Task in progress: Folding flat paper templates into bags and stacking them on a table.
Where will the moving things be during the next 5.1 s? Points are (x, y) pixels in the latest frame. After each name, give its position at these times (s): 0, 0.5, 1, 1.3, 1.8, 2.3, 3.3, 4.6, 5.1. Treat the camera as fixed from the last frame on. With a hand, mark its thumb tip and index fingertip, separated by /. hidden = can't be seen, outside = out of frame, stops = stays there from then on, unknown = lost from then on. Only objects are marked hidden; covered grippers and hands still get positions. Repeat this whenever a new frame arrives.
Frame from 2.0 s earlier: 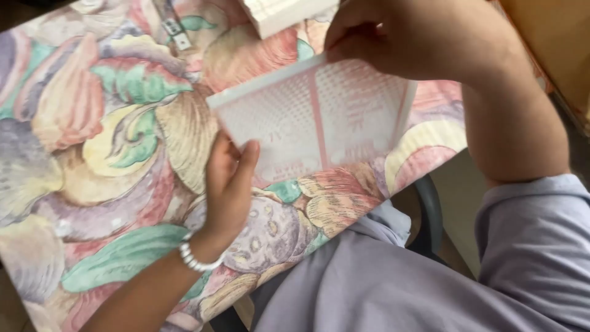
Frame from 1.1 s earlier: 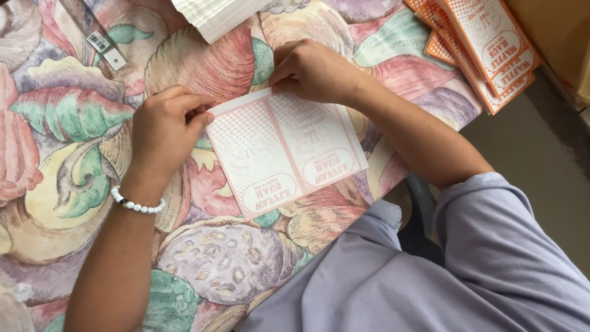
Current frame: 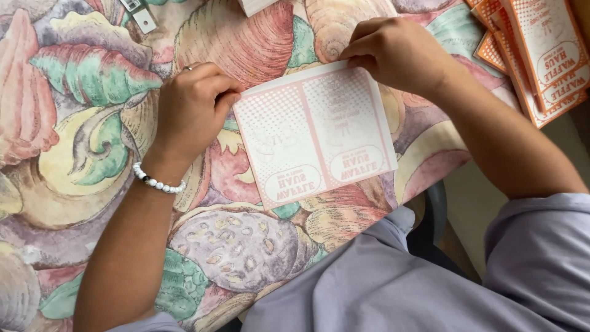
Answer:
left hand: (240, 94)/(241, 88) (245, 97)/(237, 97) (254, 103)/(248, 108) (254, 106)/(247, 107) (252, 103)/(237, 114) (249, 101)/(246, 105) (239, 109)/(243, 102) (288, 133)/(298, 88) (296, 126)/(294, 84)
right hand: (347, 58)/(341, 61) (363, 66)/(342, 66) (362, 80)/(339, 77) (360, 83)/(339, 74) (360, 85)/(319, 77) (359, 82)/(307, 80) (351, 84)/(298, 83) (352, 90)/(316, 76) (356, 81)/(335, 70)

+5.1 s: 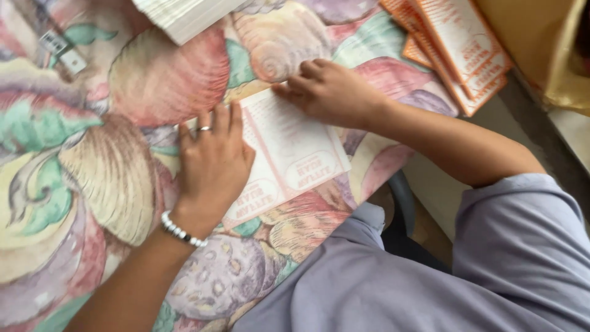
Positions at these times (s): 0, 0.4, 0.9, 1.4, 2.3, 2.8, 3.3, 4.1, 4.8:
left hand: (243, 141)/(234, 101) (249, 144)/(238, 102) (255, 144)/(247, 94) (245, 134)/(243, 96) (221, 143)/(211, 116) (221, 145)/(210, 117) (221, 145)/(211, 118) (217, 143)/(212, 114) (217, 141)/(211, 113)
right hand: (296, 91)/(274, 83) (302, 92)/(278, 84) (304, 91)/(266, 85) (322, 81)/(315, 79) (382, 7)/outside unknown

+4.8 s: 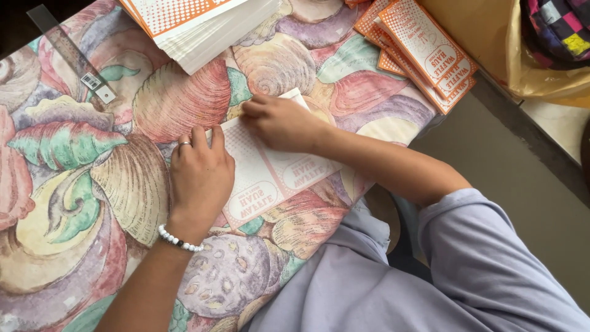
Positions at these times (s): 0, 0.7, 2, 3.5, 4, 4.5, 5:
orange and white paper bag template: (264, 160) (265, 156) (286, 96) (291, 160) (282, 146) stops
left hand: (222, 150)/(216, 127) (258, 130)/(245, 116) (249, 107)/(244, 121) (221, 160)/(224, 145) (238, 149)/(218, 124) (241, 146)/(215, 112) (241, 147)/(213, 114)
right hand: (253, 119)/(250, 122) (294, 100)/(282, 89) (236, 90)/(240, 19) (212, 96)/(215, 93) (220, 109)/(212, 107) stops

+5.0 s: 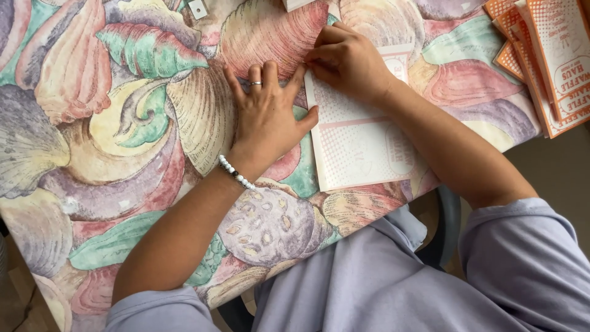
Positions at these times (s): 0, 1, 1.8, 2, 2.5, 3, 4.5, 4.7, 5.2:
left hand: (320, 108)/(302, 63) (319, 106)/(305, 64) (319, 94)/(317, 48) (331, 101)/(320, 56) (329, 82)/(324, 62) (325, 86)/(325, 60) (326, 95)/(326, 59) stops
right hand: (308, 64)/(303, 59) (320, 70)/(329, 71) (326, 67)/(322, 72) (338, 59)/(334, 65) (398, 50)/(382, 54) (390, 73)/(377, 63) (394, 57)/(392, 61) (395, 54)/(390, 56) (389, 61)/(405, 72)

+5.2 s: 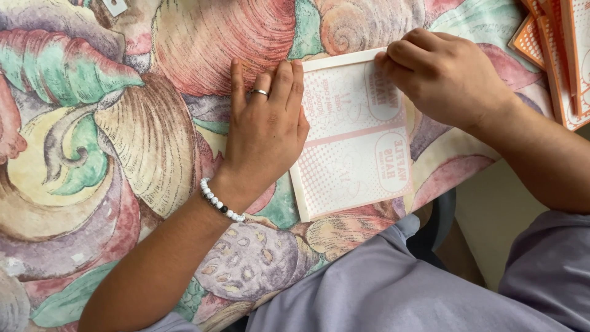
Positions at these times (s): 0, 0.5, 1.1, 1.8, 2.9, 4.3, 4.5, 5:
orange and white paper bag template: (349, 136) (350, 135) (350, 134) (347, 133) (349, 125) (361, 80) (343, 35) (292, 57)
left hand: (302, 107)/(299, 61) (303, 109)/(303, 62) (304, 111)/(309, 59) (306, 109)/(315, 55) (295, 90)/(292, 70) (309, 78)/(271, 59) (198, 97)/(209, 43) unknown
right hand: (379, 57)/(400, 70) (380, 61)/(371, 57) (393, 61)/(357, 53) (395, 55)/(346, 46) (366, 73)/(362, 70) (400, 33)/(412, 1) outside outside

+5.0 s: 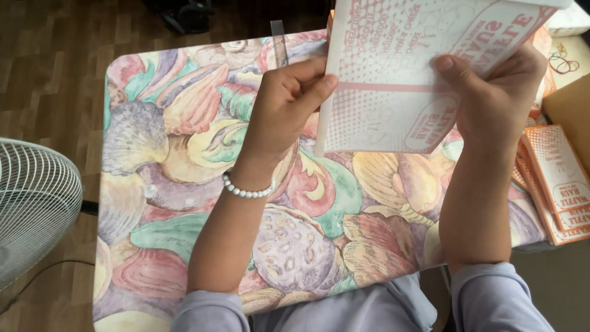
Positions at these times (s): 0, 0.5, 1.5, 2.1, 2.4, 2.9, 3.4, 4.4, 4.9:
orange and white paper bag template: (406, 85) (397, 72) (344, 108) (370, 104) (377, 102) (372, 99) (363, 105) (353, 108) (349, 118)
left hand: (336, 80)/(352, 64) (329, 72)/(340, 61) (342, 84)/(345, 74) (350, 93)/(341, 76) (350, 90)/(341, 66) (349, 88)/(343, 60) (354, 92)/(347, 58) (348, 87)/(340, 71) (345, 86)/(338, 76)
right hand: (438, 57)/(456, 50) (427, 71)/(448, 48) (417, 135)/(422, 32) (386, 87)/(412, 51) (396, 81)/(429, 41) (391, 78)/(414, 64) (392, 89)/(408, 84) (383, 85)/(399, 82) (387, 96)/(401, 92)

